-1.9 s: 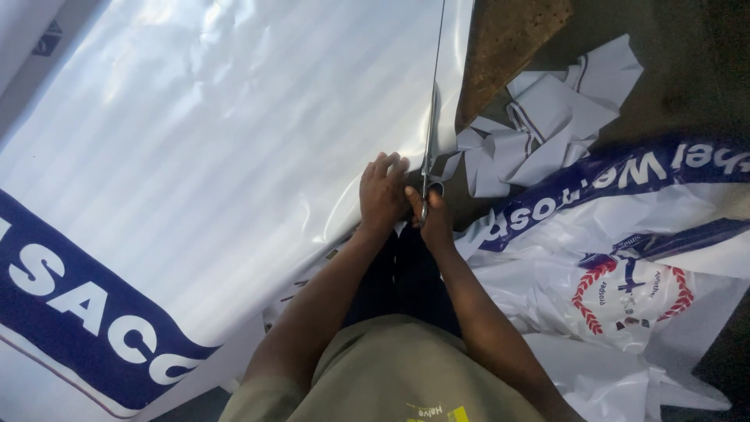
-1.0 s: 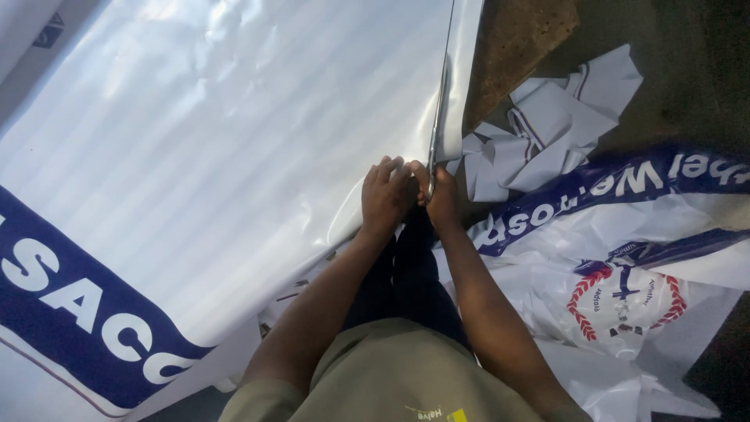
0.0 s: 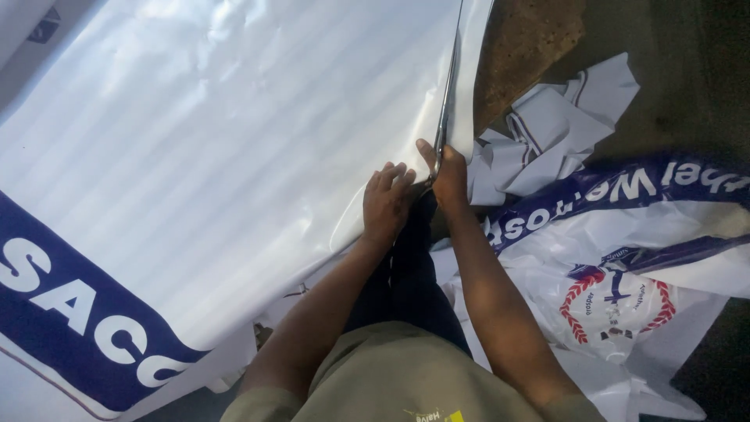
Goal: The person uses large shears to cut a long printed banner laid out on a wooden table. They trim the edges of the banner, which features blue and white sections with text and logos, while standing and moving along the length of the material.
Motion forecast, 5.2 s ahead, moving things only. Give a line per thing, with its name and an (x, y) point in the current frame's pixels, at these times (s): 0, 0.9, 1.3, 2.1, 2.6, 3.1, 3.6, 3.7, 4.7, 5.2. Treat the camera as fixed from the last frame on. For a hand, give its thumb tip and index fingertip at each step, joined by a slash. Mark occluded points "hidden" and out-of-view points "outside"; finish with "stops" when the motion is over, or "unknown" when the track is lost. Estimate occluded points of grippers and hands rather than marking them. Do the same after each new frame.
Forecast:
large metal shears: (444, 109) (451, 66) (452, 60) (459, 28) (462, 17) outside outside outside outside outside
long white and blue printed banner: (213, 166) (216, 160) (216, 157) (226, 113) (231, 100) (234, 95) (239, 77) (240, 75) (253, 44) (256, 32)
left hand: (414, 189)/(415, 173) (412, 188)/(414, 173) (414, 187)/(413, 178) (372, 89)/(334, 71) stops
right hand: (413, 137)/(428, 161) (423, 88)/(433, 113) (424, 83)/(435, 106) (434, 53)/(441, 81) (435, 45)/(444, 72) (438, 30)/(446, 54) outside/(449, 25) (442, 0)/(449, 27) outside outside

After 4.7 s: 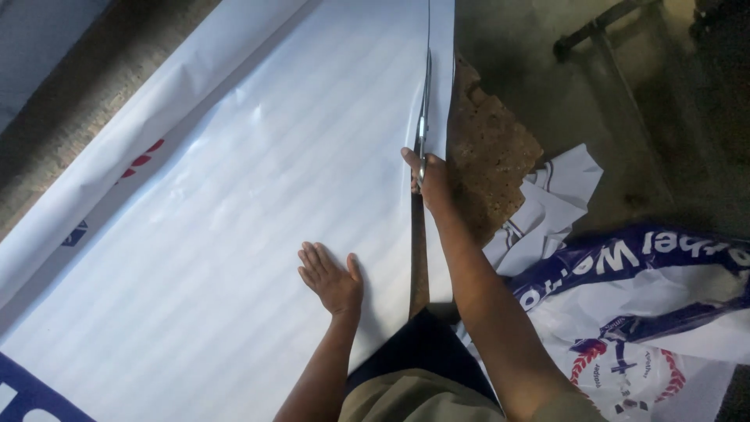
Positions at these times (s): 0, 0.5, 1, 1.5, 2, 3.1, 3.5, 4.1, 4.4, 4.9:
large metal shears: (422, 127) (422, 121) (427, 95) (429, 78) (431, 65) (434, 39) (437, 20) (437, 11) outside outside
long white and blue printed banner: (246, 234) (249, 223) (264, 213) (269, 195) (274, 182) (278, 172) (283, 166) (286, 162) (287, 155) (292, 147)
left hand: (351, 255)/(316, 245) (351, 256)/(316, 245) (340, 241)/(316, 239) (319, 173)/(287, 186) stops
right hand: (402, 150)/(410, 168) (402, 146)/(412, 163) (408, 118)/(415, 141) (409, 107)/(417, 129) (411, 92)/(421, 113) (414, 61)/(424, 84) (417, 40)/(426, 67) (418, 37)/(427, 58) (418, 15)/(428, 44) (422, 0)/(426, 27)

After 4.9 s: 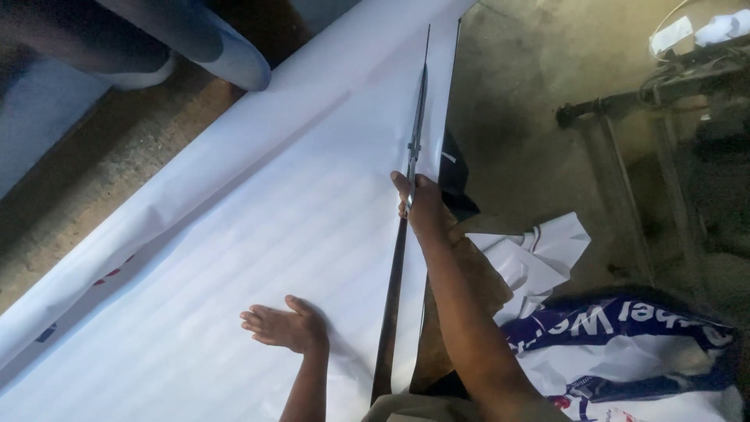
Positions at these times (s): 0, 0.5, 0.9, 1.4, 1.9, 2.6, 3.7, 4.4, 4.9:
large metal shears: (415, 145) (419, 120) (417, 121) (419, 100) (418, 101) (417, 90) (390, 243) (269, 304) (278, 300)
long white and blue printed banner: (260, 267) (262, 264) (264, 261) (263, 260) (262, 260) (260, 261) (212, 355) (188, 401) outside
left hand: (285, 300)/(252, 309) (286, 300)/(252, 309) (286, 299)/(253, 309) (286, 300)/(253, 310) (285, 299)/(251, 309) (283, 299)/(250, 309) (299, 295)/(258, 309) outside outside
right hand: (393, 172)/(397, 191) (397, 144)/(407, 165) (395, 147)/(406, 166) (398, 121)/(408, 144) (398, 125)/(406, 141) (396, 109)/(406, 128) (385, 274)/(397, 269) (304, 324)/(301, 315) (308, 325)/(294, 300)

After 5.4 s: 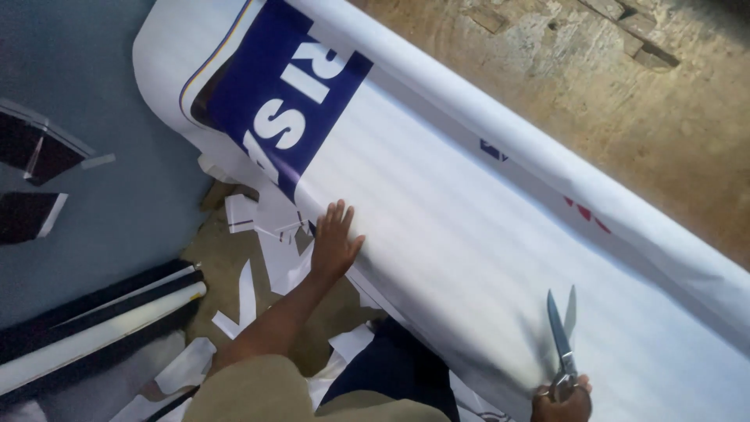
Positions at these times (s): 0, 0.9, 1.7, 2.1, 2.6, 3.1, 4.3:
large metal shears: (566, 355) (565, 360) (575, 363) (599, 357) (623, 330) (621, 354) (672, 279)
long white and blue printed banner: (439, 223) (409, 240) (411, 253) (440, 224) (490, 250) (510, 244) (599, 258)
left hand: (363, 233)/(352, 204) (369, 207)/(351, 179) (416, 218)/(421, 186) (481, 93)/(476, 70) (486, 195)/(513, 164) (540, 189)/(558, 139) (600, 98)/(616, 70)
right hand: (546, 385)/(582, 373) (543, 393)/(583, 385) (556, 381)/(574, 384) (572, 374)/(589, 379) (590, 333)/(615, 348) (588, 351)/(621, 370) (636, 279)/(686, 301)

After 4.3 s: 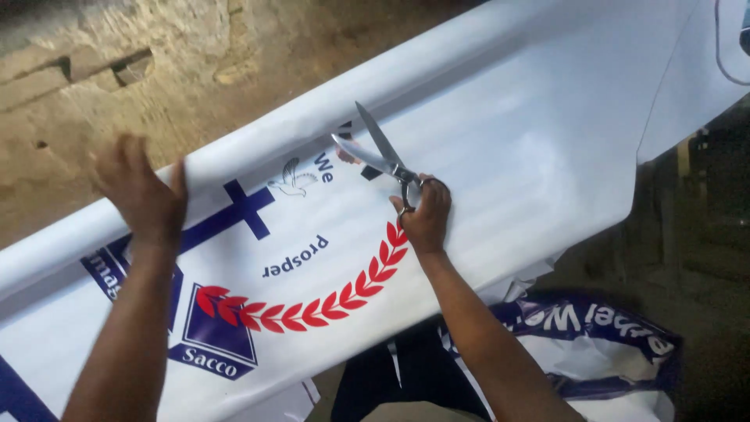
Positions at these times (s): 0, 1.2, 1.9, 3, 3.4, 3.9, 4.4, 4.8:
large metal shears: (401, 172) (402, 179) (401, 173) (680, 279) (665, 263) (663, 197) (652, 165) (647, 167)
long white and blue printed banner: (352, 223) (273, 175) (288, 175) (483, 181) (447, 138) (497, 127) (524, 112) (526, 105)
left hand: (182, 159)/(148, 141) outside (331, 214)/(297, 190) (636, 240)/(625, 209) (603, 205)/(596, 179) (628, 206)/(616, 186) (636, 207)/(627, 188) (634, 206)/(620, 191)
right hand: (391, 196)/(421, 178) (394, 196)/(418, 177) (391, 195)/(421, 178) (670, 296)/(655, 310) (666, 278)/(654, 291) (666, 214)/(649, 236) (650, 176)/(623, 195) (645, 176)/(622, 197)

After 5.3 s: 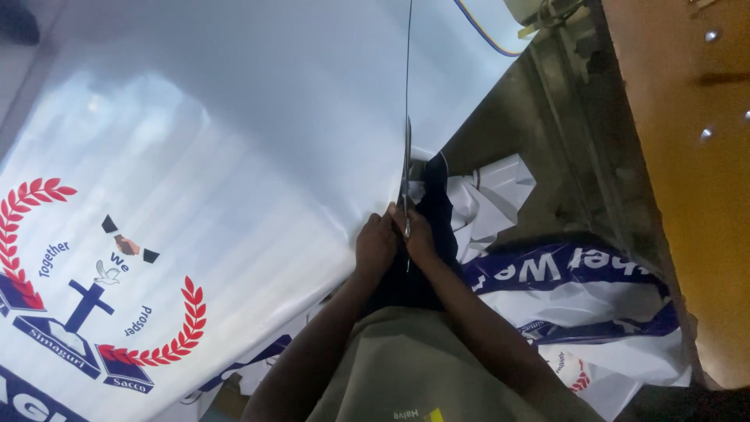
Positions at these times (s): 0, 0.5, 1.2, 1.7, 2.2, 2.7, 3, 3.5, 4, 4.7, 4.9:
large metal shears: (405, 184) (405, 185) (407, 149) (407, 149) (406, 138) (411, 110) (406, 115) (405, 119) (404, 105) (415, 74) (413, 76)
long white and blue printed banner: (193, 193) (197, 190) (206, 181) (206, 176) (210, 173) (214, 168) (212, 169) (217, 164) (221, 162) (226, 147) (227, 145)
left hand: (392, 233)/(392, 212) (392, 233)/(393, 210) (387, 233)/(391, 205) (386, 232)/(389, 205) (387, 231)/(389, 204) (387, 231)/(390, 204) (384, 239)/(389, 220) (398, 206)/(376, 174) (391, 179)/(386, 155) (392, 180)/(388, 146) (391, 179)/(387, 147)
right hand: (384, 198)/(388, 217) (384, 203)/(391, 224) (391, 168)/(396, 193) (391, 168)/(398, 195) (390, 153)/(398, 176) (388, 126)/(393, 151) (386, 130)/(394, 149) (390, 139)/(395, 156) (387, 127)/(390, 142) (396, 88)/(399, 100) (394, 91)/(406, 98)

